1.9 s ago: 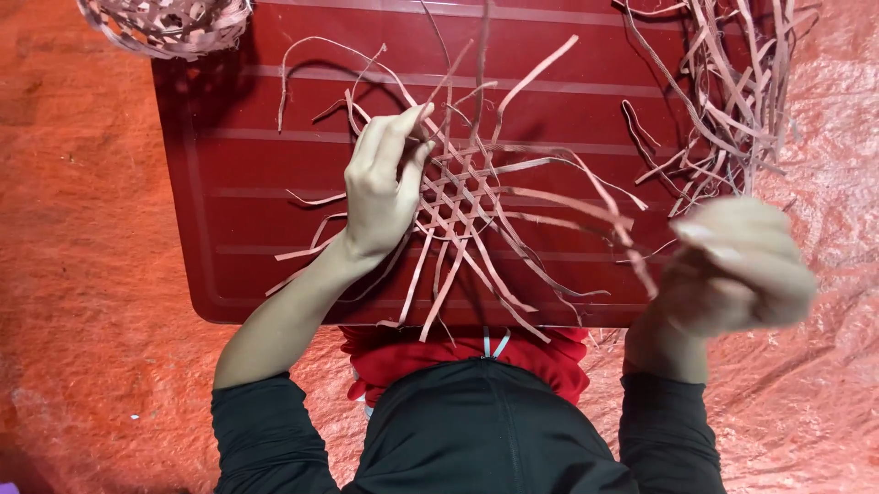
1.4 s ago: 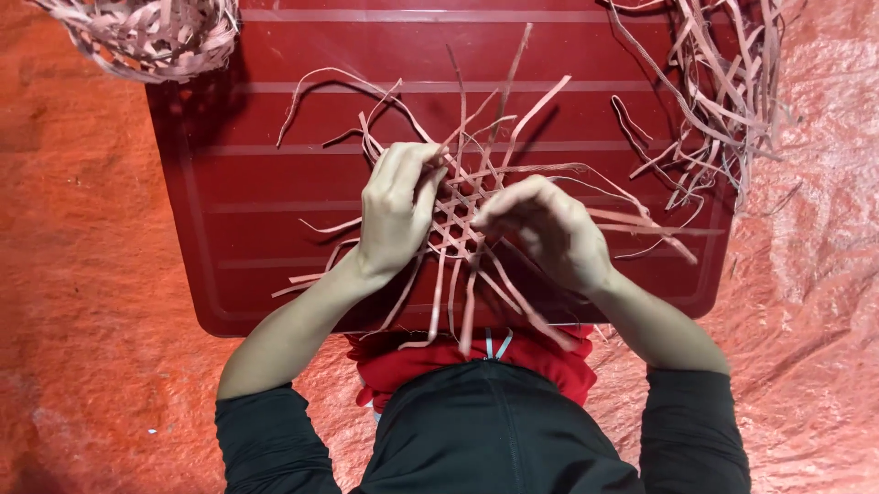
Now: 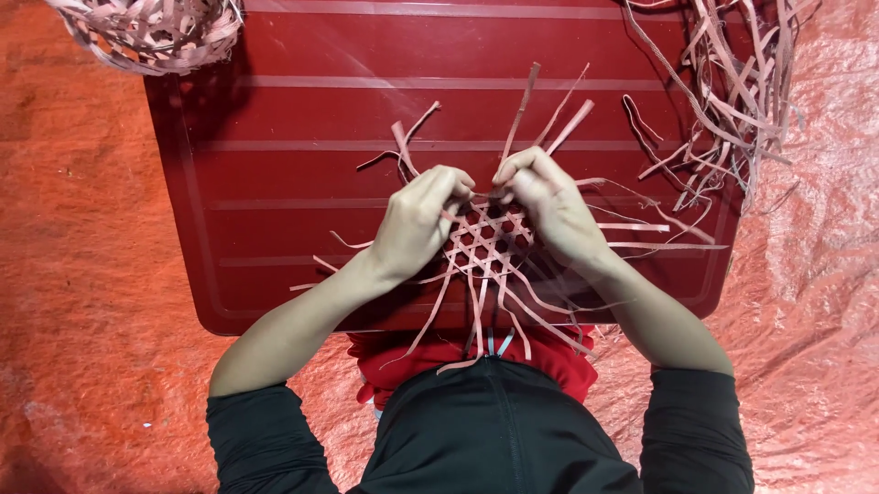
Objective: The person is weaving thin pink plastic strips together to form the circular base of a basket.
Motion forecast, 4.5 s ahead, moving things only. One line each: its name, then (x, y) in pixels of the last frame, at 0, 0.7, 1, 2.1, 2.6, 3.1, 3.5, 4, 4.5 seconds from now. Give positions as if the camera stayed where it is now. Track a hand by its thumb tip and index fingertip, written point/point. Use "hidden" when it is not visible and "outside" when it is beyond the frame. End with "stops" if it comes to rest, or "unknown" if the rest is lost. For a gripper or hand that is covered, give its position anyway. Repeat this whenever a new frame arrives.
left hand: (464, 195)/(463, 196) (467, 192)/(465, 190) (470, 192)/(462, 194) (463, 180)/(484, 155) (465, 185)/(477, 161) (457, 184)/(477, 159) (464, 184)/(469, 168) (419, 149)/(439, 117) (417, 178)/(431, 147)
right hand: (511, 176)/(498, 179) (496, 184)/(496, 179) (491, 189)/(500, 188) (495, 187)/(505, 185) (495, 187)/(503, 183) (494, 186)/(504, 180) (501, 186)/(501, 183) stops

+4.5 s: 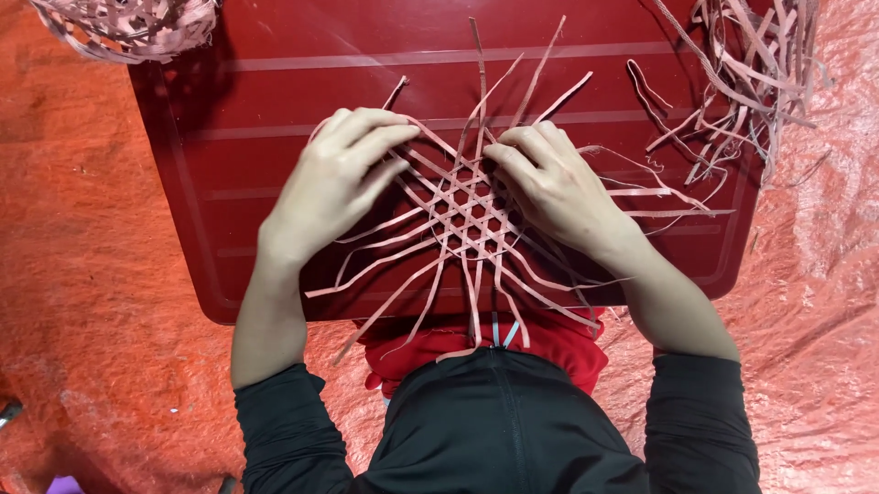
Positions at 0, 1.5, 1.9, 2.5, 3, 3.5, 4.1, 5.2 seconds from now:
left hand: (405, 162)/(418, 128) (420, 168)/(396, 144) (325, 142)/(373, 93) (444, 173)/(442, 159) (443, 174)/(433, 166) (446, 172)/(435, 165) (446, 167)/(432, 165) (444, 160)/(435, 161)
right hand: (502, 166)/(489, 148) (507, 193)/(504, 174) (505, 191)/(507, 177) (507, 195)/(490, 173) (490, 180)/(487, 124) (486, 187)/(469, 153) (486, 187)/(471, 154) (494, 186)/(475, 153)

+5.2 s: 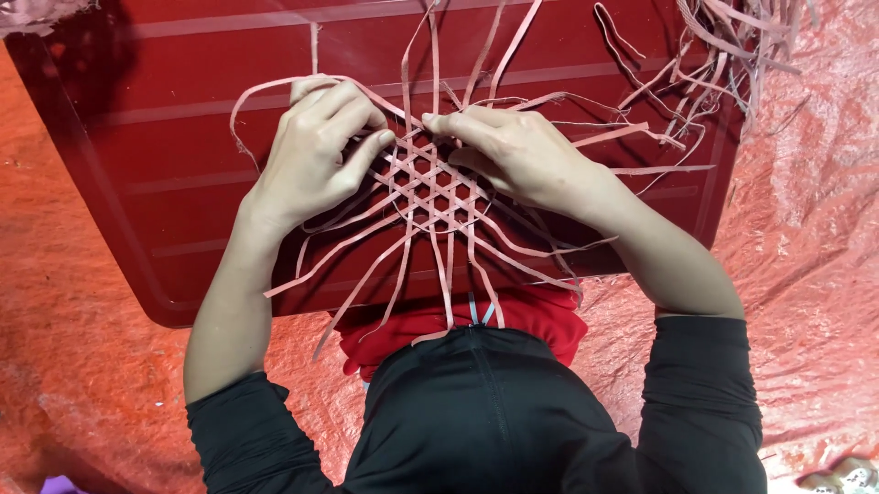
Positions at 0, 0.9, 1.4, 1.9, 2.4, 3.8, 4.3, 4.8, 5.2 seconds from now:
left hand: (391, 132)/(380, 133) (379, 133)/(373, 137) (279, 112)/(288, 99) (367, 132)/(363, 126) (348, 136)/(345, 115) (385, 162)/(386, 173) (374, 154)/(372, 160) (368, 155)/(366, 164) (407, 166)/(406, 155)
right hand: (451, 158)/(426, 121) (450, 162)/(425, 126) (449, 171)/(421, 127) (447, 167)/(416, 125) (451, 165)/(423, 128) (441, 183)/(425, 120) stops

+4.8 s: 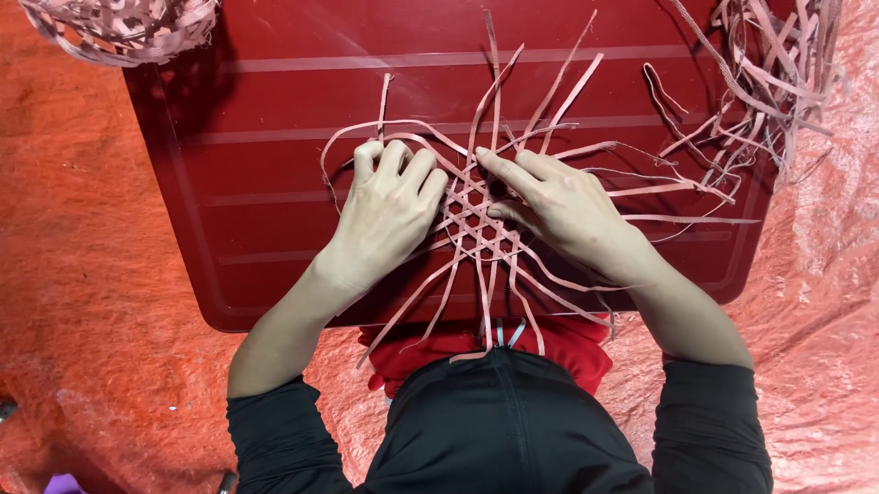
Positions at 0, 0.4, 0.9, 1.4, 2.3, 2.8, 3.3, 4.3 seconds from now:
pink woven basket base: (482, 217) (490, 220) (503, 216) (503, 212) (496, 222) stops
left hand: (427, 184)/(425, 192) (465, 197)/(466, 187) (469, 222)/(474, 160) (475, 217)/(477, 156) (475, 216)/(490, 173) (478, 214)/(492, 170) (478, 213)/(491, 159) (474, 219)/(490, 152)
right hand: (491, 212)/(480, 152) (490, 212)/(482, 143) (532, 159)/(530, 110) (541, 149)/(536, 152) (513, 166)/(508, 129) (514, 175)/(499, 156) (508, 175)/(497, 162) (527, 178)/(514, 157)

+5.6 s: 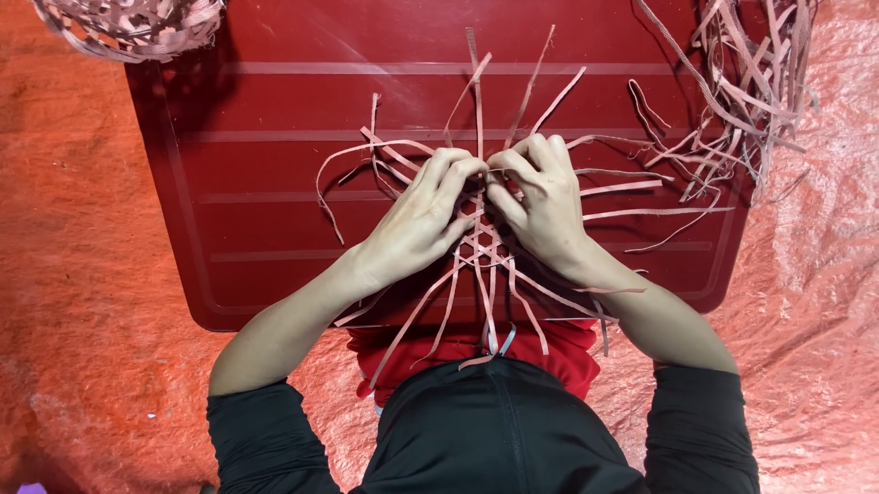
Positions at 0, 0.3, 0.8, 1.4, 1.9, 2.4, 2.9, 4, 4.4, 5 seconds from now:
right hand: (486, 174)/(489, 168) (486, 175)/(487, 165) (491, 174)/(485, 165) (495, 175)/(479, 168) (494, 177)/(484, 165) (481, 170)/(485, 165) (485, 172)/(498, 175) (529, 166)/(526, 152) (520, 166)/(519, 161) (534, 148)/(525, 153)

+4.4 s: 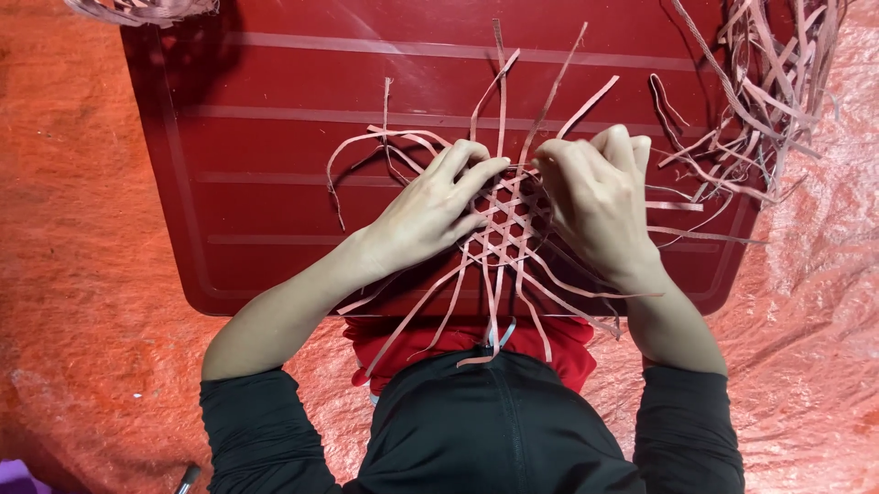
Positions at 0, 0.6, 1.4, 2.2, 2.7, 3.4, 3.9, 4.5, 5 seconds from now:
right hand: (540, 158)/(539, 153) (556, 141)/(546, 145) (586, 216)/(548, 185) (541, 160)/(541, 153) (545, 152)/(540, 154) (541, 187)/(544, 180) (534, 180)/(542, 177) (532, 186)/(539, 180) (534, 174)/(547, 185)

